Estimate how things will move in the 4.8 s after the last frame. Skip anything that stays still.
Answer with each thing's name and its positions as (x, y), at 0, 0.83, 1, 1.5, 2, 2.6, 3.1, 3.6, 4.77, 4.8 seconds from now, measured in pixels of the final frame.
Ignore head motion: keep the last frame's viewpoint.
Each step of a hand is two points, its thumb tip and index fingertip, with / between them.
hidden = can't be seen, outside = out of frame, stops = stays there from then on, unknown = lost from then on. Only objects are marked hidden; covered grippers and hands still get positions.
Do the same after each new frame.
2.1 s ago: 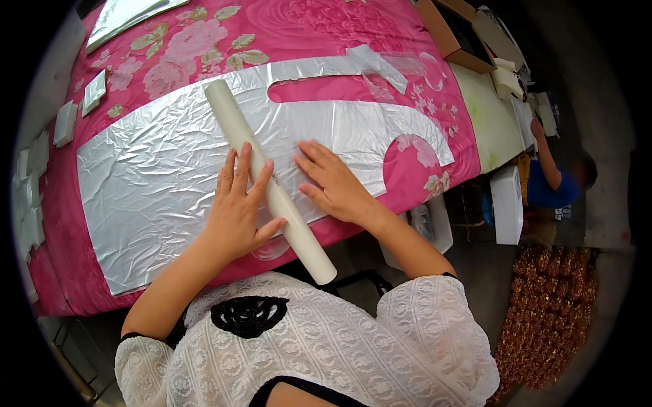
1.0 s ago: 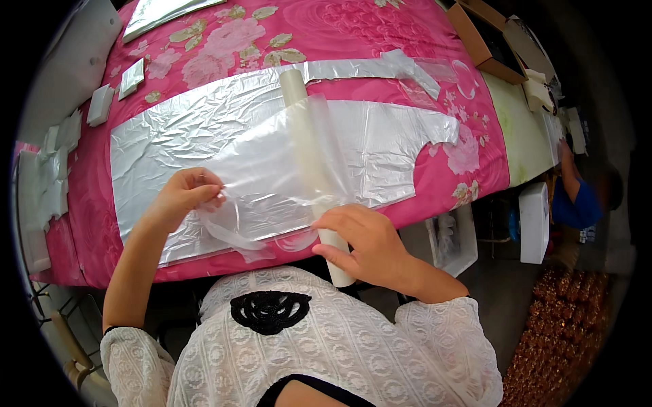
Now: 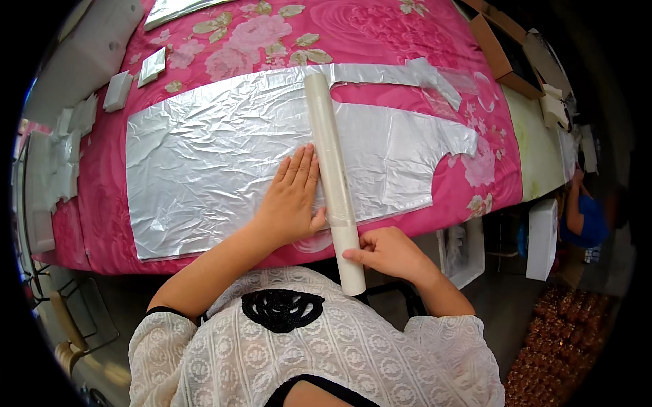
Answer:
white roller tube: (335, 181) (334, 176) (334, 176) (333, 181) (188, 217) (126, 224) (124, 236) (184, 221) (202, 282) (210, 269)
thin translucent plastic sheet: (275, 158) (270, 147) (254, 145) (227, 168) (187, 186) (127, 186) (126, 183) (190, 192) (312, 130) (306, 134)
left hand: (321, 206)/(313, 155) (319, 211)/(308, 160) (327, 201)/(316, 154) (280, 227)/(263, 163) (128, 245)/(121, 217) (170, 285)/(168, 263) (144, 302)/(184, 271) (186, 264)/(206, 265) (179, 314)/(184, 284) (178, 307)/(182, 274)
right hand: (344, 255)/(360, 255) (266, 39)/(270, 27) (146, 197)/(155, 152) (351, 189)/(340, 154) (155, 277)/(149, 263) (118, 201)/(121, 163) (116, 180)/(129, 161) (186, 136)/(197, 126) (358, 70)/(358, 73) (358, 70)/(358, 74)

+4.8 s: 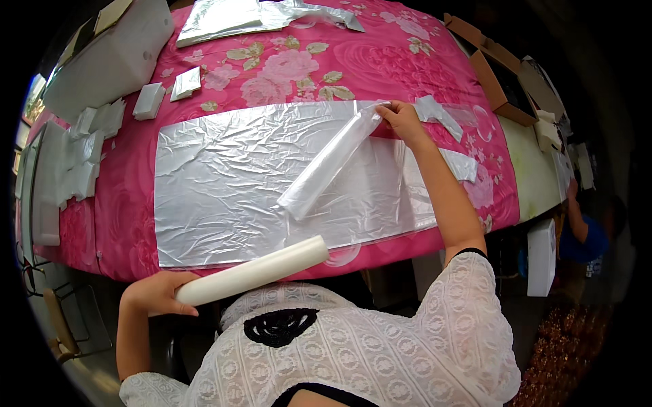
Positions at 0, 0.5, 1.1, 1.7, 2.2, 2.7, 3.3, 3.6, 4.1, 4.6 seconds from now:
white roller tube: (240, 279) (296, 192) (296, 192) (391, 142) (362, 182) (368, 160) (366, 173) (496, 59) hidden (361, 176)
thin translucent plastic sheet: (330, 163) (301, 170) (296, 169) (300, 178) (310, 177) stops
left hand: (198, 316)/(204, 285) (276, 226)/(286, 209) (300, 277)/(301, 225) (305, 265)/(312, 214) (321, 267)/(329, 220) (323, 257)/(323, 207) (320, 260)/(324, 209) unknown
right hand: (376, 108)/(376, 111) (327, 112)/(329, 116) (328, 127)/(332, 111) (402, 162)/(406, 139) (378, 198)/(372, 167) (381, 173)/(376, 144) (377, 184)/(373, 156) (490, 70)/(496, 55) unknown

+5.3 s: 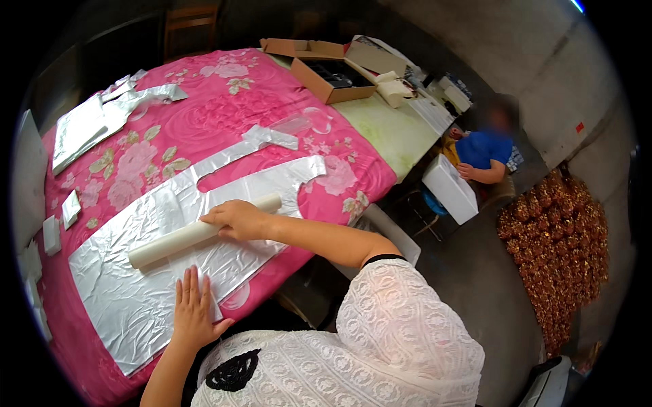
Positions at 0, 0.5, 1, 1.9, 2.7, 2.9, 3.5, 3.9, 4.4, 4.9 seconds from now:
white roller tube: (206, 229) (227, 232) (183, 206) (171, 206) (167, 212) stops
thin translucent plastic sheet: (187, 254) (187, 254) (187, 254) (180, 266) (186, 277) (187, 274) (175, 249) (181, 250) (178, 249) (193, 278)
left hand: (229, 322)/(201, 277) (231, 329)/(210, 286) (228, 325)/(215, 289) (219, 337)/(223, 318) (198, 322)/(198, 296) (192, 310)/(190, 284) (202, 285)/(182, 255) (210, 286)/(183, 256) (182, 272)/(180, 253) (204, 310)/(200, 291)
right hand: (224, 235)/(203, 220) (245, 236)/(222, 222) (204, 204)/(184, 194) (194, 204)/(174, 190) (214, 285)/(198, 281) (215, 281)/(201, 279) (192, 254)/(202, 260) (201, 260)/(193, 240) (200, 246)/(182, 242) (219, 279)/(208, 279)

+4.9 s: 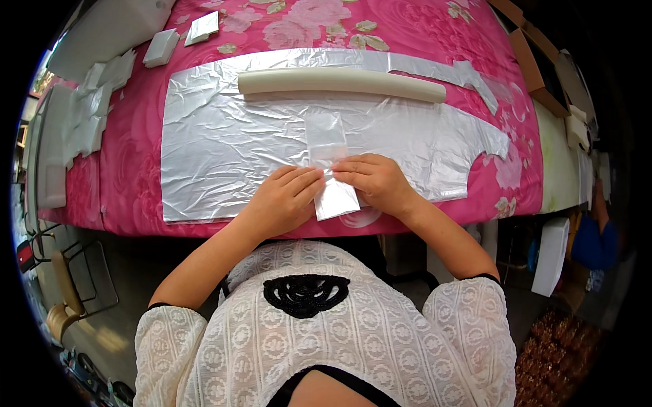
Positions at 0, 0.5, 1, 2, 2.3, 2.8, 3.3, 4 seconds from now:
thin translucent plastic sheet: (330, 166) (331, 168) (331, 168) (329, 153) (330, 152) (340, 151) (330, 154) (242, 242)
left hand: (309, 200)/(322, 181) (310, 202)/(319, 198) (318, 206)/(320, 204) (319, 166)/(293, 122) (317, 162)/(290, 128) (357, 196)/(332, 129) (310, 159)/(302, 126) (256, 251)/(250, 255)
right hand: (349, 182)/(339, 175) (350, 203)/(350, 199) (352, 204)/(346, 197) (344, 155)/(350, 167) (341, 153)/(353, 169) (340, 157)/(351, 169) (343, 164)/(353, 142) (244, 243)/(238, 224)

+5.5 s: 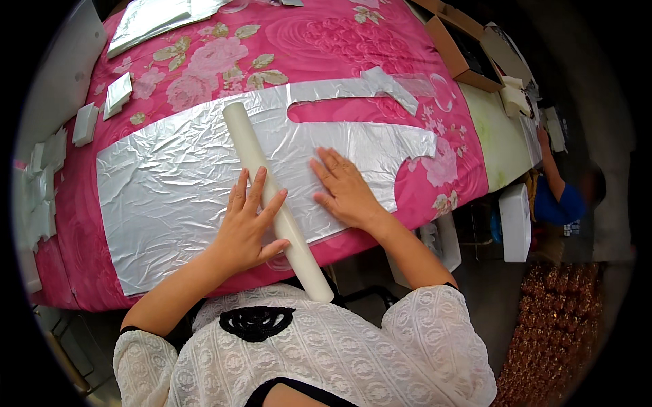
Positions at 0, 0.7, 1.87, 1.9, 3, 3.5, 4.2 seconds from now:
white roller tube: (273, 201) (286, 200) (288, 197) (287, 197) (298, 197) stops
thin translucent plastic sheet: (275, 178) (285, 175) (238, 188) (236, 189) (238, 174) (234, 178) (212, 176)
left hand: (287, 241)/(283, 193) (294, 227)/(296, 185) (116, 231)/(116, 220) (109, 226)/(108, 210) (280, 220)/(274, 175) (285, 220)/(278, 176) (292, 216)/(281, 175)
right hand: (314, 195)/(314, 161) (416, 146)/(421, 132) (307, 278)/(329, 264) (306, 278)/(329, 267) (325, 76)/(311, 78) (426, 27)/(410, 12) (179, 251)/(152, 223)

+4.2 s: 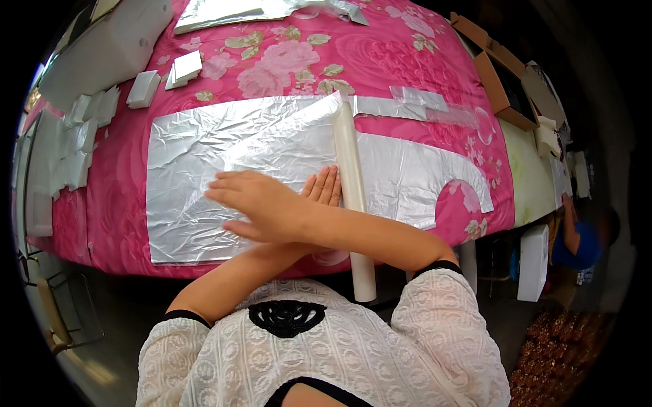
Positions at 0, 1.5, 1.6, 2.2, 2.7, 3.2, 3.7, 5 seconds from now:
white roller tube: (354, 198) (194, 218) (183, 222) (163, 223) (223, 175) (296, 164) (297, 207) (248, 285)
thin translucent plastic sheet: (280, 163) (187, 184) (177, 185) (155, 191) (229, 136) (313, 133) (326, 176) (363, 159)
left hand: (341, 217)/(338, 177) (177, 293)/(191, 282) (176, 292)/(190, 281) (189, 293)/(187, 275) (230, 272)/(229, 244) (273, 232)/(272, 197) (278, 236)/(277, 239) (200, 311)/(214, 288)
right hand: (229, 226)/(209, 193) (176, 237)/(159, 213) (166, 239)/(151, 215) (153, 231)/(137, 197) (198, 147)/(221, 125) (275, 160)/(291, 141) (385, 115)/(383, 109) (419, 119)/(417, 122)

